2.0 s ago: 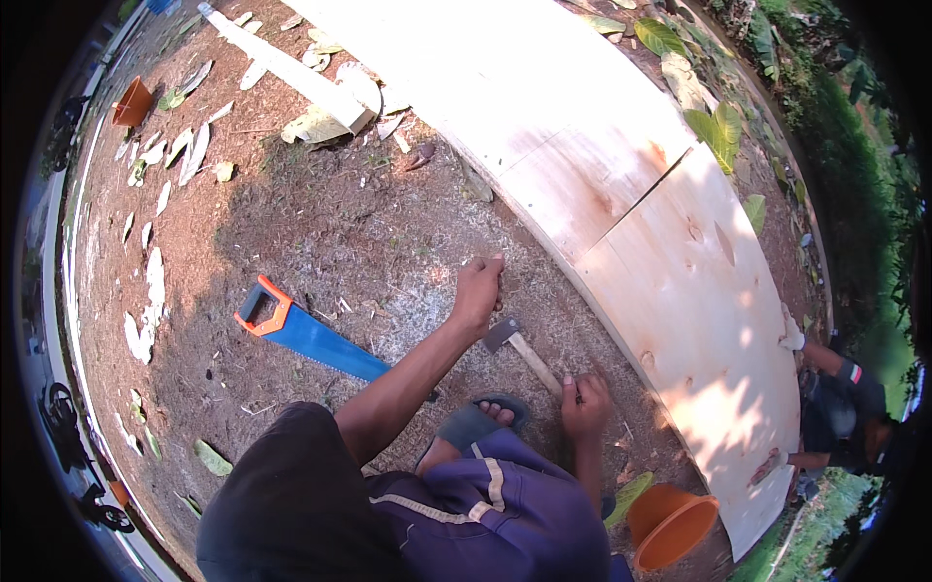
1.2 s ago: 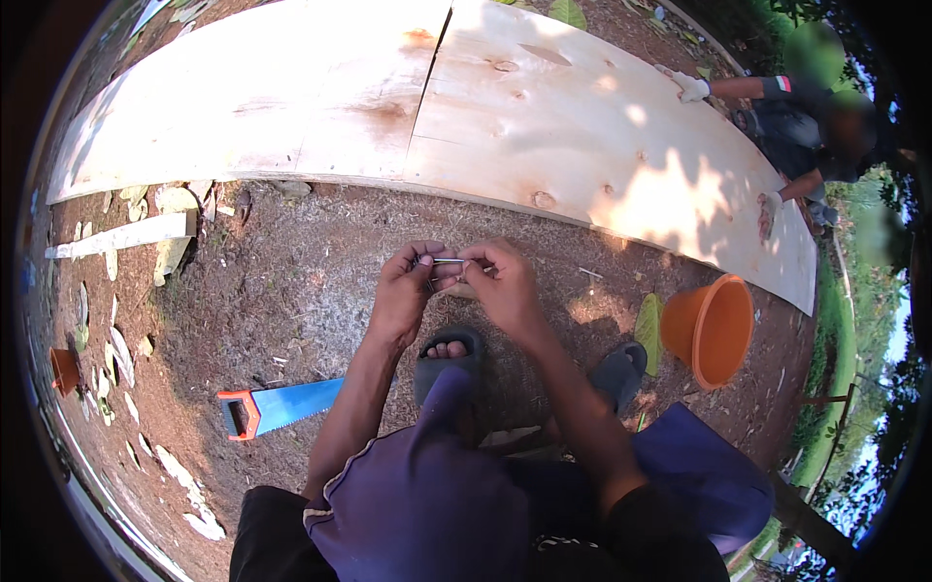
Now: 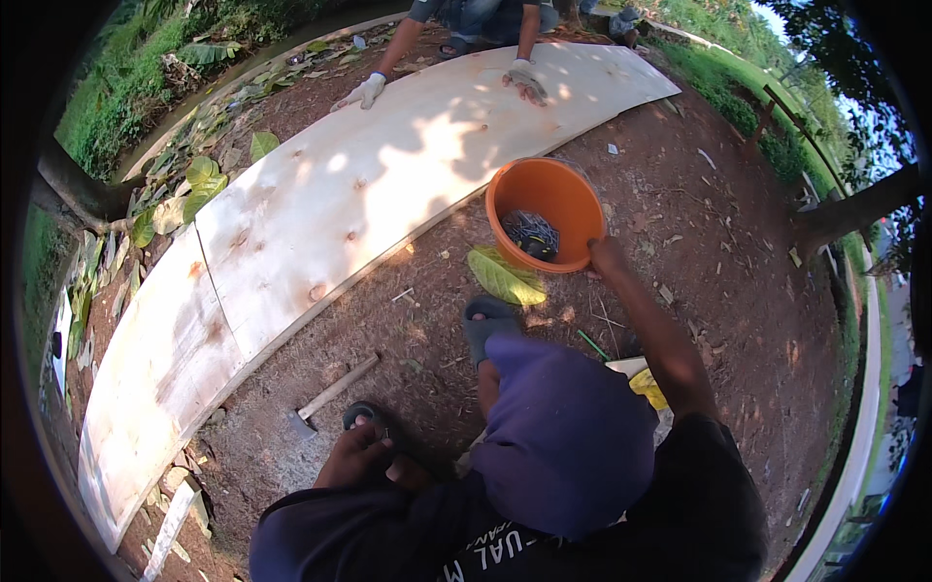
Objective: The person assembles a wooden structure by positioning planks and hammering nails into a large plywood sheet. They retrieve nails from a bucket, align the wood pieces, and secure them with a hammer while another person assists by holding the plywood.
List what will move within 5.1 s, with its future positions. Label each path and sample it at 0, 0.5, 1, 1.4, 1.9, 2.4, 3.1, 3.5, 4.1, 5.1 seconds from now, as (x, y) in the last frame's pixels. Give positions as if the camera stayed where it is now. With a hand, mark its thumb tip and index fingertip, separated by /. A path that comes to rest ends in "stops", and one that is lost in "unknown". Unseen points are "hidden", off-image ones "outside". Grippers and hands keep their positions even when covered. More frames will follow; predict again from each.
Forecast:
hatchet with wooden handle: (329, 394) (329, 394) (329, 394) (324, 406) (361, 349) (374, 344) stops
orange bucket of nails: (545, 215) (633, 274) (614, 250) stops
large plywood sheet: (396, 160) (396, 160) (396, 160) (396, 160) (396, 160) (387, 201) (366, 212) (374, 206) (374, 211) (371, 201)
left hand: (389, 443)/(389, 447) (397, 440)/(397, 443) (410, 432)/(412, 431) (377, 409)/(380, 411) (358, 366)/(361, 372) (372, 383)/(373, 388) (376, 383)/(377, 391) (381, 371)/(383, 380) (378, 379)/(380, 388) (357, 352)/(360, 356)
right hand: (587, 235)/(589, 246) (677, 282)/(674, 281) (484, 289)/(477, 265) (349, 396)/(346, 389) (397, 331)/(383, 315) (500, 165)/(526, 170) (489, 162)/(522, 163) (512, 156)/(514, 165) (512, 161)/(523, 167) (440, 170)/(457, 150)

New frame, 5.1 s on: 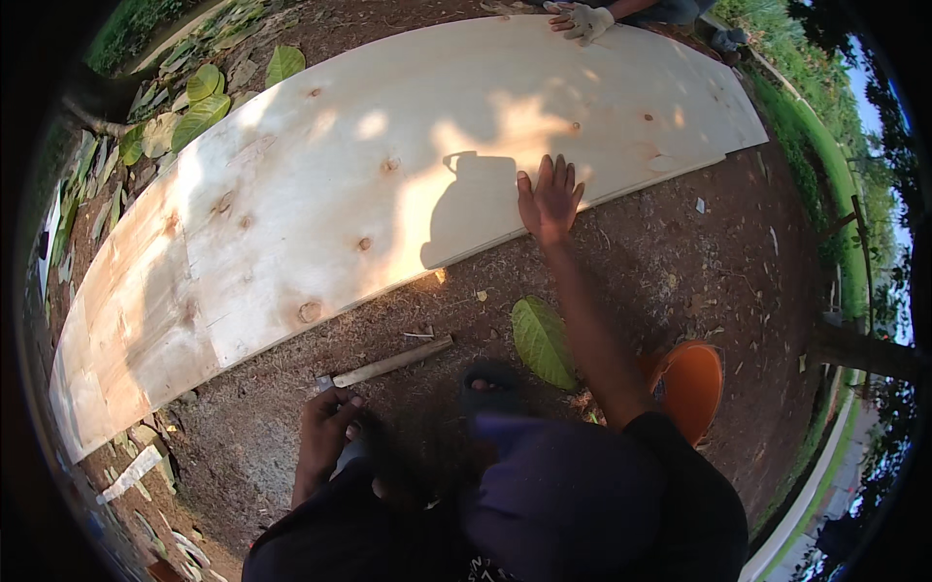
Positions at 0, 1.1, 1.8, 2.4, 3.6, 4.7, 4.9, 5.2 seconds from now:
hatchet with wooden handle: (379, 368) (375, 354) (294, 325) (273, 321) (311, 327) (311, 317) (332, 258) (297, 318)
left hand: (359, 402)/(362, 408) (271, 329)/(272, 325) (271, 325)/(270, 319) (277, 331)/(277, 326) (271, 329)/(271, 325) (231, 308)/(231, 316) stops
right hand: (521, 175)/(550, 156) (421, 384)/(424, 383) (342, 357)/(353, 347) (326, 360)/(339, 348) (356, 357)/(363, 341) (355, 351)/(361, 333) (334, 369)/(340, 347) (343, 365)/(347, 341)

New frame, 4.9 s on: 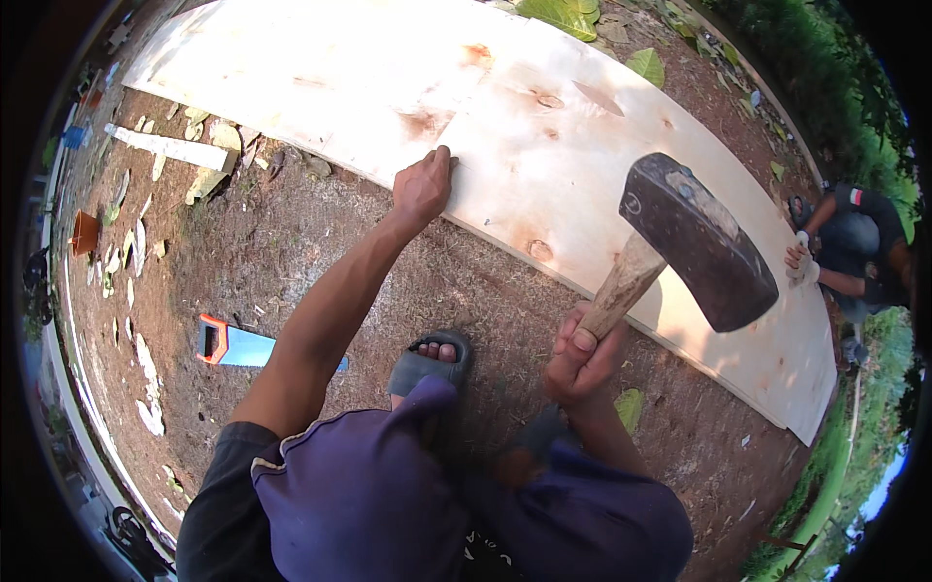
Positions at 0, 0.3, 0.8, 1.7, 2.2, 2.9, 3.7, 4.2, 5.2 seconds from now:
hatchet with wooden handle: (648, 259) (531, 243) (584, 263) (535, 253) (505, 252) (575, 261) (590, 330) (589, 315) (587, 293)
left hand: (456, 162)/(443, 166) (453, 164)/(440, 166) (454, 166)/(442, 169) (456, 161)/(443, 165) (453, 160)/(441, 163) (537, 293)/(550, 285) (561, 266)/(557, 262) stops
right hand: (557, 317)/(564, 304) (530, 311)/(545, 298) (538, 318)/(548, 309) (531, 310)/(543, 303) (523, 308)/(534, 310) (539, 325)/(539, 324) (553, 370)/(552, 375) (570, 363)/(569, 368) (583, 354)/(591, 355)

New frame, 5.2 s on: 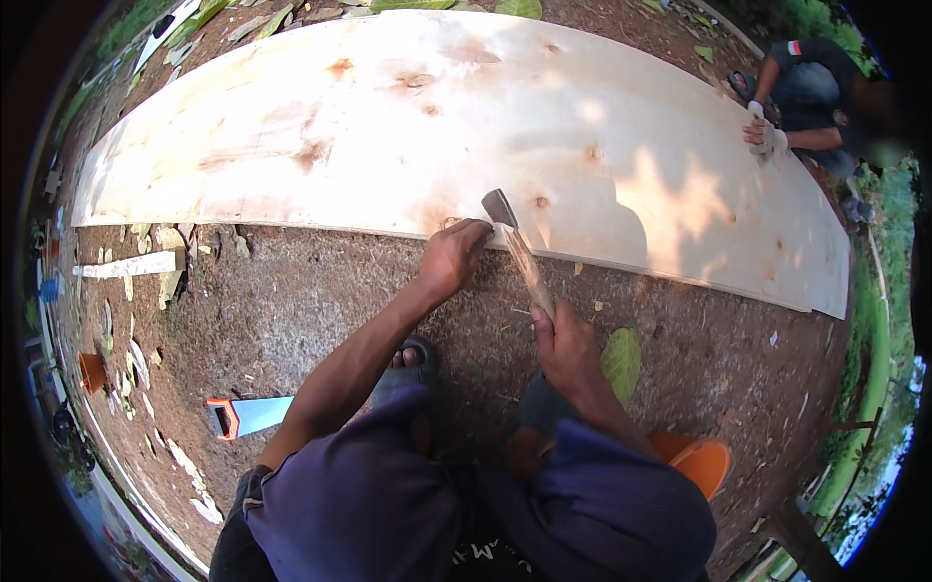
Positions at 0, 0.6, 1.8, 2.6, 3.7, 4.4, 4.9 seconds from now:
hatchet with wooden handle: (518, 252) (627, 271) (648, 272) (582, 252) (522, 265) (522, 257) (540, 269)
handful of nails: hidden hidden hidden hidden (438, 268) (488, 301) (498, 309)
left hand: (489, 237)/(488, 232) (459, 215)/(462, 206) (450, 216)/(452, 210) (448, 217)/(448, 213) (445, 243)/(457, 231) (489, 301)/(503, 280) (501, 307)/(514, 290)
right hand: (536, 315)/(549, 312) (563, 324)/(569, 321) (560, 322)/(568, 319) (553, 318)/(560, 318) (535, 310)/(547, 312) (499, 324)/(500, 323) (508, 328)/(511, 330)

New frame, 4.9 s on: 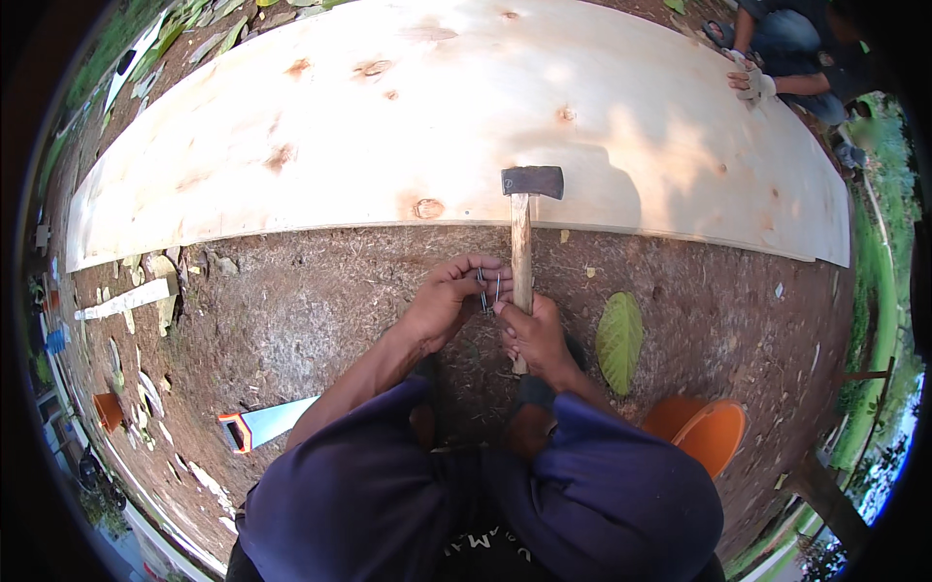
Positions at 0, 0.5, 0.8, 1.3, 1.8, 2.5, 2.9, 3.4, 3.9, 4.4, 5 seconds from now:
hatchet with wooden handle: (521, 240) (563, 259) (607, 292) (602, 287) (605, 248) (591, 253) (581, 249) (582, 252) (594, 260) (667, 309) (674, 289)
handful of nails: (484, 287) (523, 284) hidden hidden hidden hidden hidden hidden hidden hidden hidden
steel nail: hidden (537, 288) (561, 211) (570, 210) (575, 213) (555, 210) (553, 213) (553, 216) (552, 210) hidden hidden
left hand: (485, 284)/(498, 265) (540, 291)/(536, 291) (559, 217)/(555, 214) (565, 212)/(569, 208) (570, 216)/(577, 209) (550, 213)/(555, 208) (546, 215)/(553, 211) (544, 214)/(556, 208) (549, 217)/(555, 207) (551, 232)/(561, 194) (544, 228)/(557, 193)
right hand: (496, 304)/(499, 306) (541, 308)/(540, 316) (578, 332)/(574, 338) (581, 339)/(577, 344) (605, 306)/(608, 314) (593, 312)/(598, 322) (586, 309)/(591, 317) (590, 306)/(599, 309) (592, 311)/(594, 321) (663, 309)/(647, 308) (667, 296)/(648, 295)

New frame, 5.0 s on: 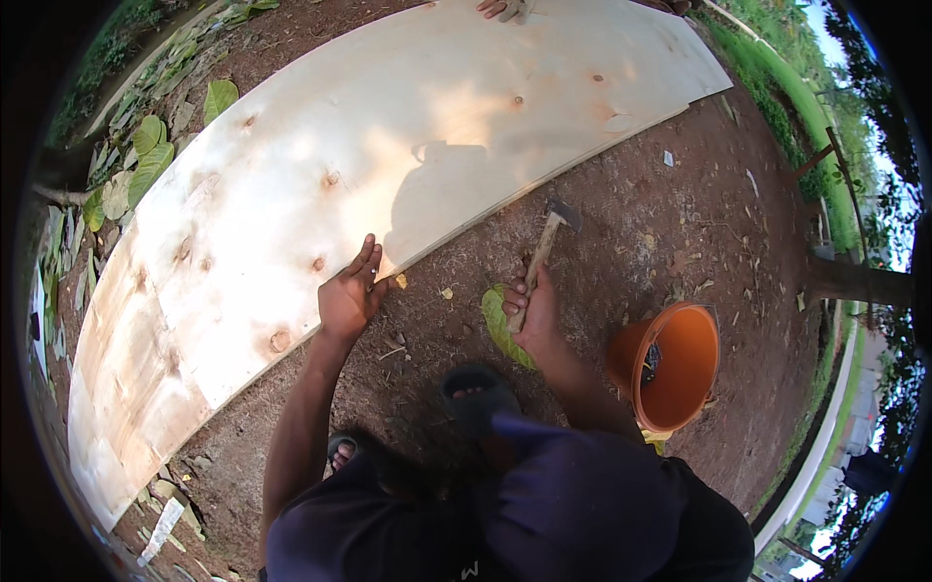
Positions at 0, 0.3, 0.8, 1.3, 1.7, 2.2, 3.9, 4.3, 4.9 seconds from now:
hatchet with wooden handle: (545, 247) (528, 235) (555, 230) (584, 207) (586, 186) (577, 180) (428, 260) (421, 265) (421, 249)
left hand: (387, 283)/(377, 247) (385, 285)/(379, 245) (380, 281)/(376, 244) (374, 283)/(372, 246) (376, 282)/(373, 248) (379, 279)/(377, 245) (385, 271)/(379, 271) (382, 270)/(380, 260) (378, 281)/(379, 262)
right hand: (542, 258)/(522, 271) (533, 246)/(515, 260) (563, 233)/(547, 244) (587, 210)/(570, 220) (590, 187)/(576, 196) (576, 183)/(559, 189) (443, 326)/(462, 321) (450, 321)/(466, 319) (448, 317)/(463, 310)

